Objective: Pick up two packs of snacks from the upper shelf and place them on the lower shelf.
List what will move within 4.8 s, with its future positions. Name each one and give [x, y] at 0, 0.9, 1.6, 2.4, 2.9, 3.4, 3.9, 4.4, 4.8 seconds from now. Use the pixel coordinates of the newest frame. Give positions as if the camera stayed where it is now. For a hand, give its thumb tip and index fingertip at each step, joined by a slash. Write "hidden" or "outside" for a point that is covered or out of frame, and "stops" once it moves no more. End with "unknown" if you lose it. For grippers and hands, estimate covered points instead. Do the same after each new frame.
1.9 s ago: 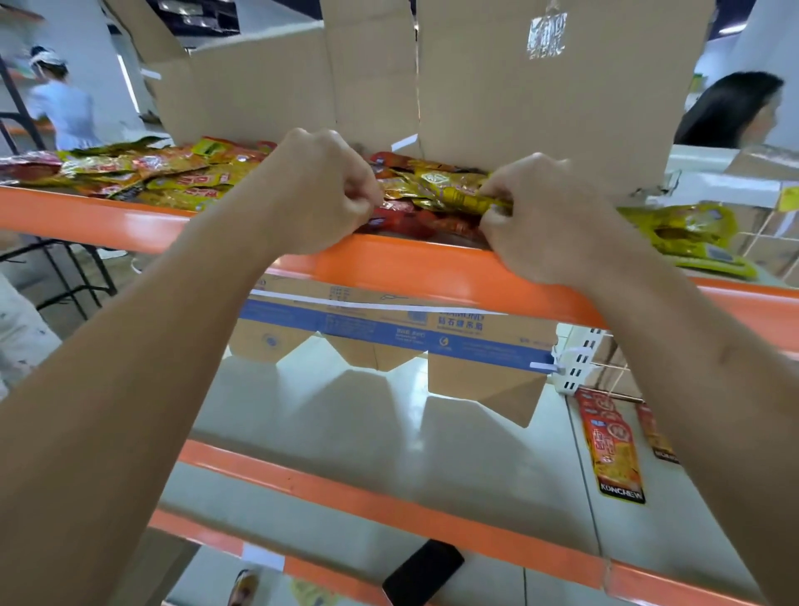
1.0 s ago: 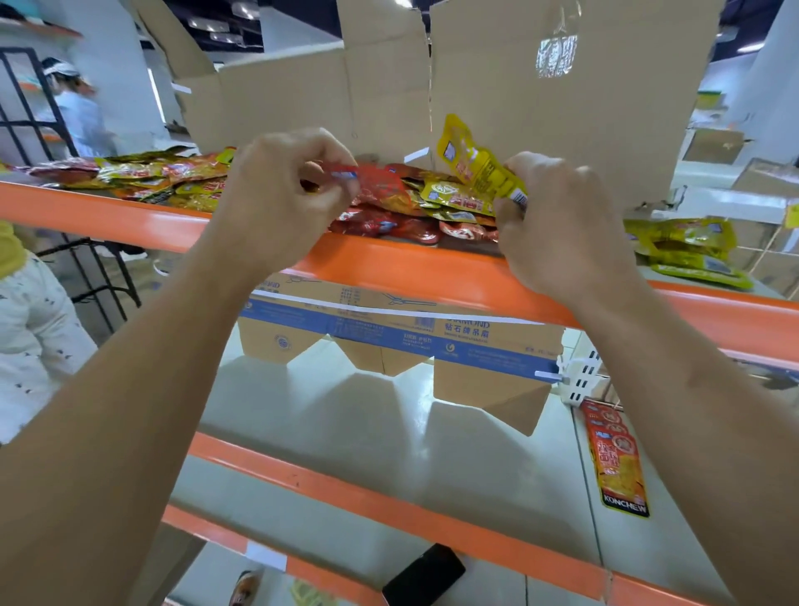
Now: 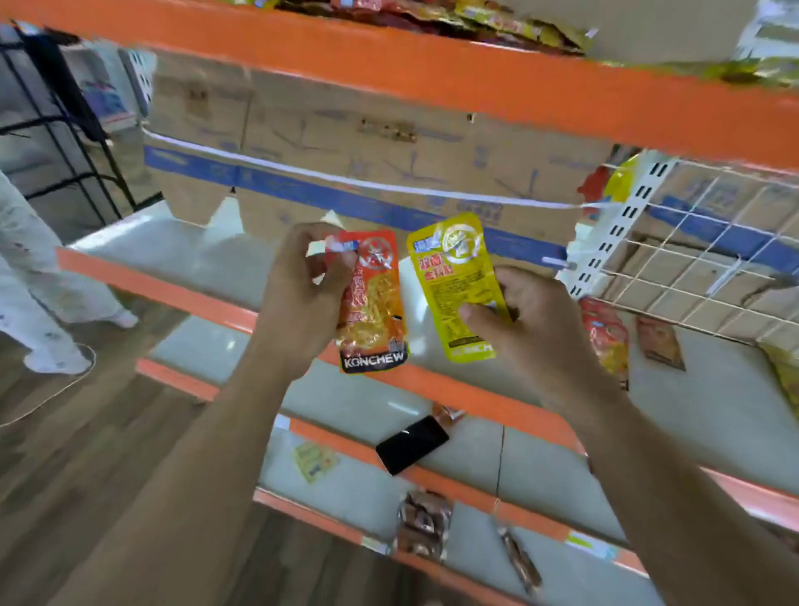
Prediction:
red snack pack: [370, 301] [617, 391] [724, 399] [752, 409] [765, 417] [767, 408] [752, 395] [753, 386] [750, 387]
yellow snack pack: [458, 287] [719, 404] outside outside outside outside outside outside outside
left hand: [352, 250]/[344, 243] [621, 376]/[613, 351] [737, 381]/[722, 357] [766, 394]/[761, 374] [777, 402]/[764, 381] [777, 392]/[770, 371] [760, 380]/[754, 359] [760, 371]/[761, 351] [759, 371]/[754, 351]
right hand: [464, 306]/[464, 307] [696, 405]/[701, 406] [785, 409]/outside outside outside outside outside [791, 387]/outside [795, 383]/outside

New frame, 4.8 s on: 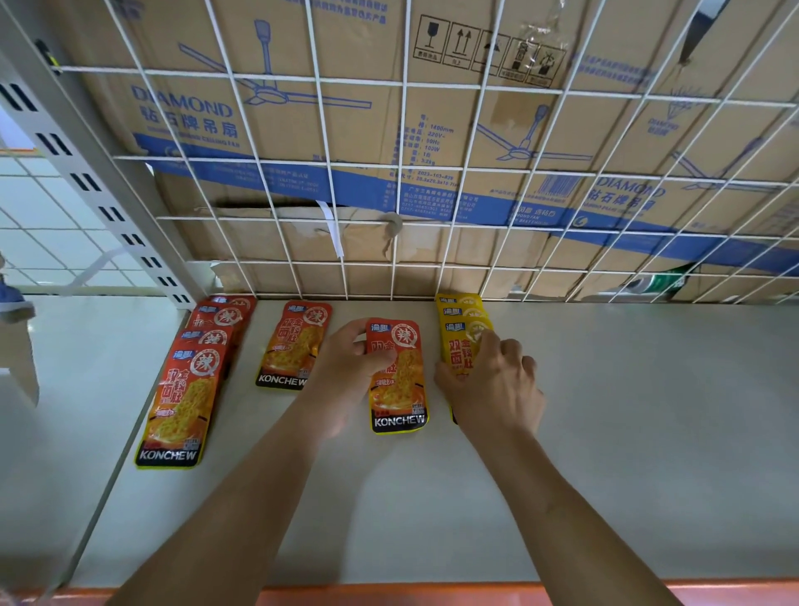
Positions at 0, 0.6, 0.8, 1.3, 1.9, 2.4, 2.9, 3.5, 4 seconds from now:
red snack pack: [396, 376] [387, 390] [374, 399] [287, 427] [298, 365] [301, 357] [300, 356] [291, 355] [291, 355]
yellow snack pack: [461, 354] [463, 361] [470, 369] stops
left hand: [399, 354]/[394, 326] [389, 368]/[383, 338] [375, 377]/[369, 352] [277, 396]/[275, 391] [270, 354]/[277, 345] [270, 345]/[279, 339] [271, 347]/[280, 344] [165, 384]/[148, 339] outside
right hand: [440, 357]/[483, 332] [453, 362]/[482, 341] [428, 371]/[430, 356] [304, 405]/[307, 394] [312, 343]/[316, 342] [314, 336]/[318, 336] [315, 338]/[315, 347] [264, 356]/[271, 312] outside

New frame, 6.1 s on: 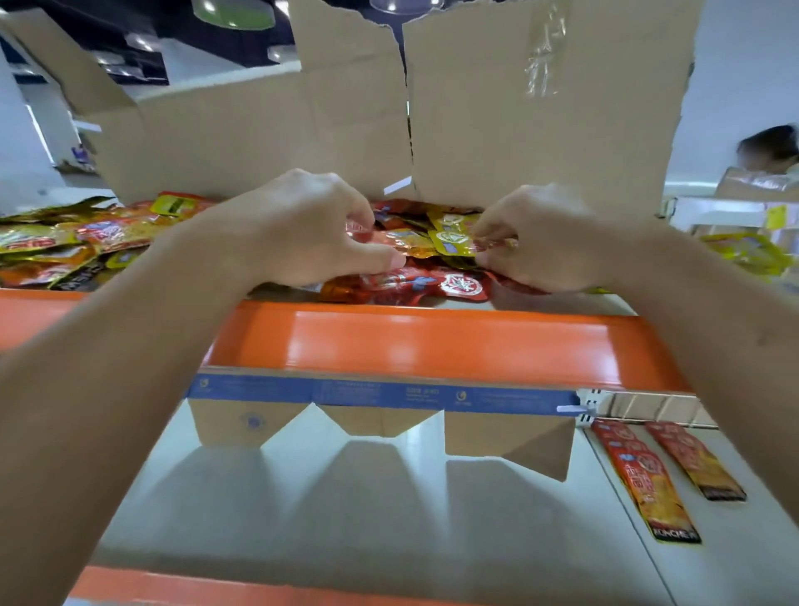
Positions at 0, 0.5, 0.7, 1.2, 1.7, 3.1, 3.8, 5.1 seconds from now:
red snack pack: [393, 240] [385, 241] [373, 248] [334, 289] [337, 461] outside outside [707, 522]
yellow snack pack: [457, 234] [440, 229] [429, 231] [396, 297] [434, 420] outside outside [778, 527]
left hand: [410, 252]/[384, 220] [382, 214]/[352, 249] [370, 226]/[337, 258] [308, 287]/[336, 277] [328, 427]/[354, 379] outside outside [723, 508]/[691, 513]
right hand: [463, 254]/[470, 254] [463, 197]/[485, 225] [449, 196]/[453, 215] [372, 324]/[417, 275] [522, 409]/[463, 366] outside outside [739, 516]/[735, 501]

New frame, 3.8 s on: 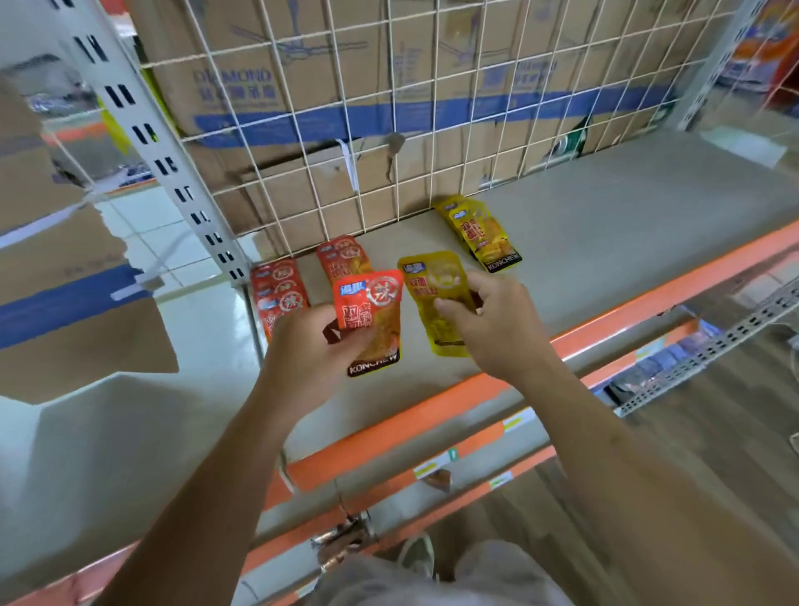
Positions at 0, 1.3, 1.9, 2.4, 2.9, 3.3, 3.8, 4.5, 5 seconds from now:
red snack pack: [371, 321] [299, 354] [301, 351] stops
yellow snack pack: [441, 302] [357, 329] [365, 320] [372, 318] [403, 299] [486, 260] [502, 242] [499, 240] [494, 243]
left hand: [370, 327]/[370, 323] [312, 334]/[301, 346] [300, 338]/[277, 346] [299, 331]/[268, 346] [382, 285]/[380, 285] [460, 258]/[466, 247] [474, 241]/[481, 248] [471, 240]/[477, 247] [415, 253]/[388, 235]
right hand: [442, 302]/[448, 311] [344, 329]/[334, 317] [356, 319]/[347, 304] [362, 317]/[361, 299] [411, 293]/[395, 279] [481, 256]/[475, 237] [497, 237]/[491, 229] [492, 233]/[491, 232] [469, 220]/[456, 203]

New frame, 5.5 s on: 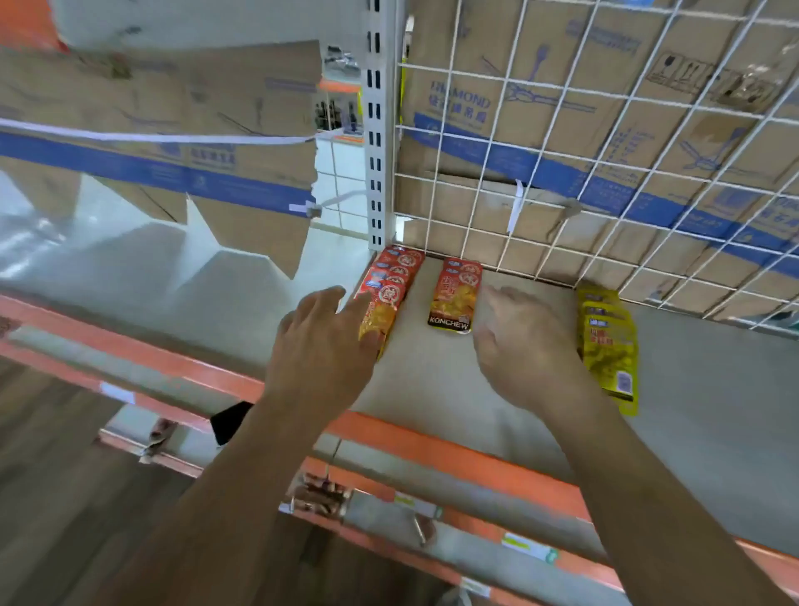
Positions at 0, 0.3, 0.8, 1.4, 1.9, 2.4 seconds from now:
left hand: [370, 328]/[362, 289] [332, 348]/[332, 310] [523, 367]/[527, 323] [582, 366]/[577, 349] [617, 362]/[619, 347] [597, 368]/[583, 374]
right hand: [475, 319]/[481, 308] [415, 341]/[428, 307] [583, 384]/[613, 377] [641, 377]/[645, 382] [633, 379]/[637, 359] [619, 383]/[623, 383]

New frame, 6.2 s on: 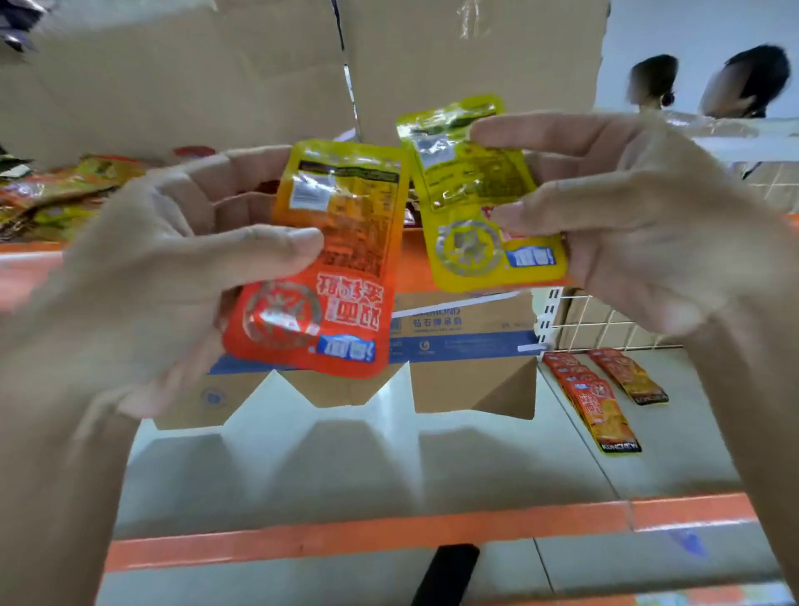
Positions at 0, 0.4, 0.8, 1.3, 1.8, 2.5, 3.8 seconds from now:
red-orange snack pack: hidden [492, 492] [582, 486] [679, 463] [690, 447] [701, 456] [714, 437]
yellow snack pack: hidden [588, 450] [662, 510] [770, 490] [753, 451] [734, 430] [782, 409]

